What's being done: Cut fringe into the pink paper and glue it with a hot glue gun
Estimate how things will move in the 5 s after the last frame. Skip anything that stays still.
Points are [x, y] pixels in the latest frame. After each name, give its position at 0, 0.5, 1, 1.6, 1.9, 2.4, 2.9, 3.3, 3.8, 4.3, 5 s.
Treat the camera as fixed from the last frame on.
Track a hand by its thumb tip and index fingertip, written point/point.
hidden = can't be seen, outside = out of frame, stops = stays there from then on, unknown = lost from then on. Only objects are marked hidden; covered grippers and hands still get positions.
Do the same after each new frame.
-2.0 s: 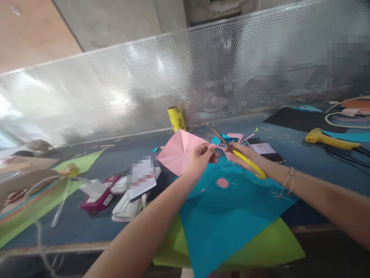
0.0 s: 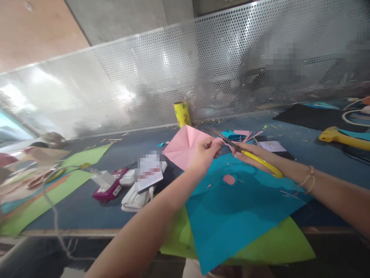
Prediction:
scissors with red and yellow handles: [244, 152] [244, 153] [245, 153] [246, 146] [245, 144] [244, 147] [242, 148] [243, 148] [248, 143] [240, 153] [240, 154]
small pink paper piece: [219, 141] [220, 140] [220, 140] [222, 145] [230, 156] [230, 156] [230, 154] [231, 157] [229, 147] [217, 135] [217, 136]
left hand: [223, 141]/[221, 148] [223, 140]/[223, 146] [224, 139]/[224, 146] [226, 148]/[227, 150] [227, 160]/[234, 152] [231, 159]/[232, 152] [233, 158]/[228, 151] [233, 161]/[229, 151] [229, 151]/[225, 151] [219, 138]/[215, 139] [222, 136]/[216, 141]
right hand: [234, 156]/[233, 157] [233, 157]/[232, 158] [233, 155]/[232, 158] [234, 149]/[236, 148] [232, 152]/[234, 145] [233, 157]/[231, 148] [231, 156]/[230, 148] [233, 156]/[231, 146] [232, 147]/[237, 141] [230, 153]/[229, 152] [228, 155]/[230, 156]

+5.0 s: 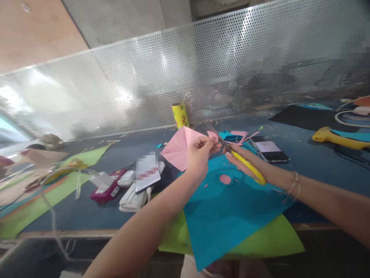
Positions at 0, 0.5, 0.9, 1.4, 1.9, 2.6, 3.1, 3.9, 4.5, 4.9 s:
right hand: [224, 156]/[226, 156] [225, 155]/[224, 157] [225, 155]/[228, 160] [224, 152]/[231, 159] [226, 154]/[228, 159] [225, 153]/[228, 159] [226, 154]/[234, 161] [225, 154]/[229, 159] [225, 153]/[232, 161] [225, 149]/[227, 155]

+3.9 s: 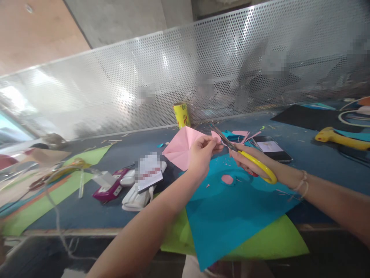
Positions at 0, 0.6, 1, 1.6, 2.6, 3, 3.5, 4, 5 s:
scissors with red and yellow handles: [243, 154] [243, 155] [242, 152] [245, 142] [239, 154] stops
right hand: [228, 153]/[231, 159] [227, 153]/[234, 160] [227, 148]/[230, 155] [232, 146]/[235, 140] [226, 153]/[231, 159] stops

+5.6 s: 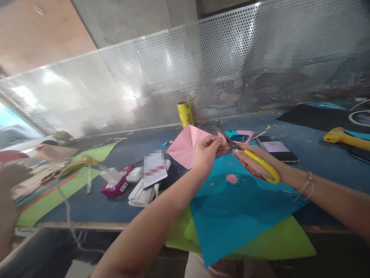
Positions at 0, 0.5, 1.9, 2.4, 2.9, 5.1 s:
scissors with red and yellow handles: [246, 154] [235, 155] [245, 154] stops
small pink paper piece: [222, 138] [221, 140] [234, 153] [235, 152] [235, 153] [234, 149]
blue paper disc with pink center: [232, 179] [232, 179] [234, 176] [232, 163] [231, 161] [233, 159]
left hand: [224, 138]/[222, 142] [226, 142]/[223, 143] [238, 184]/[227, 177] [238, 168]/[232, 161] [235, 166]/[230, 155] [239, 158]/[229, 160]
right hand: [233, 151]/[237, 158] [238, 157]/[231, 152] [236, 152]/[237, 153] [233, 157]/[235, 156] [235, 154]/[235, 153] unknown

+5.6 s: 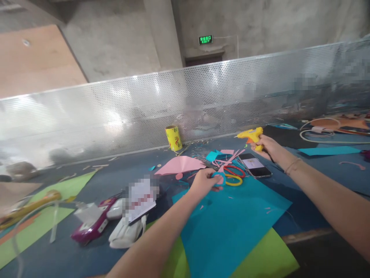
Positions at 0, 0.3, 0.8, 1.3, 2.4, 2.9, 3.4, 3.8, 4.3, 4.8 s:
small pink paper piece: [220, 170] [220, 173] [220, 176] [219, 180] [218, 182] [216, 175] [217, 177] [214, 174] stops
blue paper disc with pink center: [219, 180] [218, 182] [219, 190] [215, 192] stops
yellow hot glue gun: [253, 136] [240, 143] [242, 149] [241, 149] [237, 142] [254, 140] [255, 145] [246, 155] [241, 150] [239, 150]
left hand: [224, 177]/[218, 180] [221, 180]/[215, 184] [219, 191]/[213, 193] [221, 182]/[215, 190] [219, 181]/[216, 188] [213, 178]/[212, 183] [216, 180]/[212, 185] [215, 177]/[211, 180] [214, 179]/[216, 173] [215, 178]/[215, 175]
right hand: [255, 146]/[252, 137] [245, 152]/[240, 142] [242, 154]/[244, 153] [241, 155]/[241, 155] [231, 152]/[231, 150] [241, 148]/[240, 146] [252, 156]/[249, 158] [248, 167]/[248, 169] [239, 159]/[235, 161] [237, 159]/[235, 161]

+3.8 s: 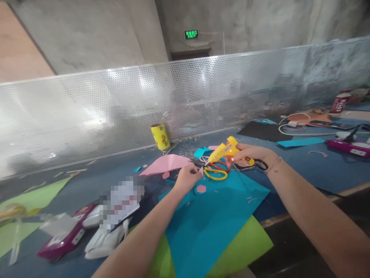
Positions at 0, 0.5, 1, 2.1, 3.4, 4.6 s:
small pink paper piece: [201, 171] [203, 171] [201, 170] [201, 167] [196, 163] [198, 163]
yellow hot glue gun: [226, 150] [222, 145] [222, 145] [253, 121] [220, 152] [225, 145]
left hand: [202, 174]/[198, 177] [201, 176]/[203, 170] [202, 175]/[202, 171] [205, 168]/[201, 173] [199, 162]/[195, 168] [200, 162]/[196, 168]
right hand: [231, 161]/[232, 163] [224, 154]/[221, 157] [222, 154]/[220, 157] [250, 124]/[245, 129] [216, 163]/[219, 164] [219, 153]/[222, 156]

